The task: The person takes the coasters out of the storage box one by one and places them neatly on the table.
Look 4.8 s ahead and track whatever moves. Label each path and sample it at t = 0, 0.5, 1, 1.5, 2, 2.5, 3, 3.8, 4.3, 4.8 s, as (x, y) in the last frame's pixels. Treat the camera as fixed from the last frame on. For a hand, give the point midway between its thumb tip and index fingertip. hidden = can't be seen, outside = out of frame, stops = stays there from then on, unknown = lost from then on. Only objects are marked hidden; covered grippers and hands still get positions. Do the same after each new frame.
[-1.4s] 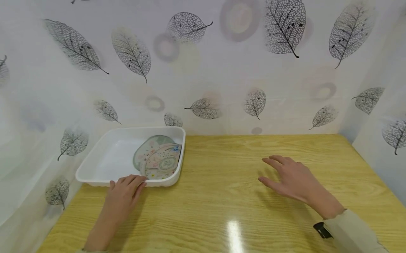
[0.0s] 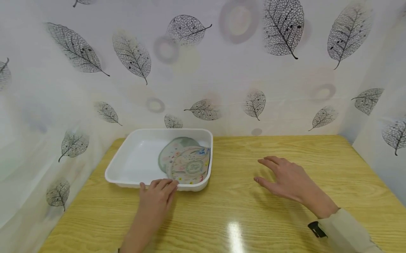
left hand: (177, 186) (183, 185) (165, 185) (161, 186) (161, 185) (161, 185) (161, 185) (162, 186) (162, 185) (159, 185)
right hand: (257, 170) (247, 167) (235, 162) (223, 161) (213, 163) (206, 163) (205, 159) (207, 153) (207, 150) (204, 152)

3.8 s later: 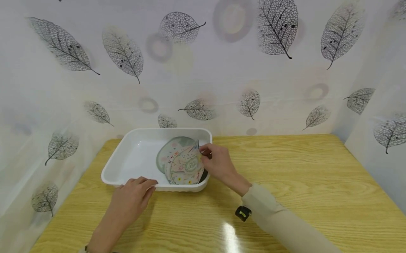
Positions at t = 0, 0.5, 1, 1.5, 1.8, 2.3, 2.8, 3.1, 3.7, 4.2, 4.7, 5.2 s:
round coaster with blue and yellow flowers: (188, 163) (188, 160) (188, 161) (188, 159) (189, 157) (194, 155) (199, 152) (205, 150) (213, 148) (220, 146) (230, 143) (243, 141)
right hand: (201, 154) (202, 150) (198, 152) (200, 146) (204, 146) (211, 145) (219, 144) (226, 142) (235, 142) (244, 141) (253, 138) (267, 138)

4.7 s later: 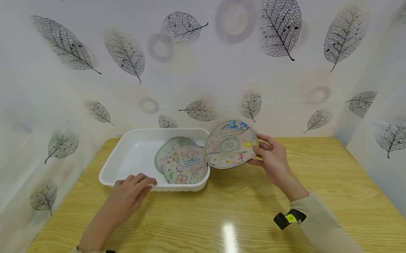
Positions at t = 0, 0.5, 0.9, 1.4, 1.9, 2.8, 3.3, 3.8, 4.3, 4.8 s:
round coaster with blue and yellow flowers: (231, 145) (244, 143) (254, 142) (261, 142) (270, 143) (287, 144) (295, 145) (302, 145) (306, 146) (307, 146)
right hand: (254, 140) (268, 140) (278, 140) (286, 141) (295, 143) (311, 147) (318, 148) (325, 148) (330, 148) (330, 149)

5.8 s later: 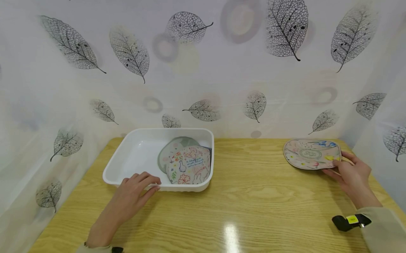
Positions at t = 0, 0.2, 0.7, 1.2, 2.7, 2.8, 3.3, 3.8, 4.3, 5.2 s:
right hand: (335, 155) (335, 156) (337, 159) (338, 160) (340, 165) (340, 165) (339, 168) (335, 167) (322, 166) (303, 168)

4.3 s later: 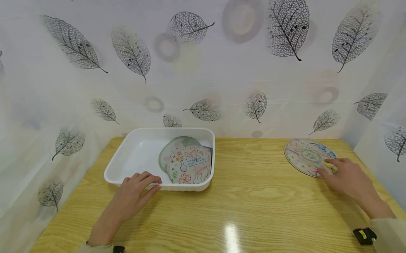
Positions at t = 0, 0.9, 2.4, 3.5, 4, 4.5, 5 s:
right hand: (323, 166) (304, 168) (283, 170) (272, 171) (264, 170) (256, 168) (250, 165)

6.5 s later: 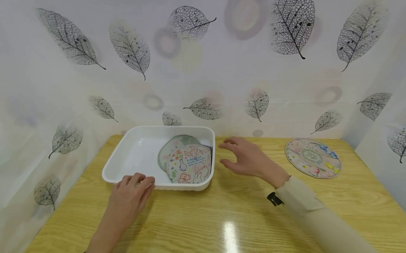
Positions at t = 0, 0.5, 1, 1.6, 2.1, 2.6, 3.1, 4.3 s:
right hand: (220, 154) (210, 155) (203, 155) (194, 153) (187, 150) (186, 150) (188, 153) (191, 151)

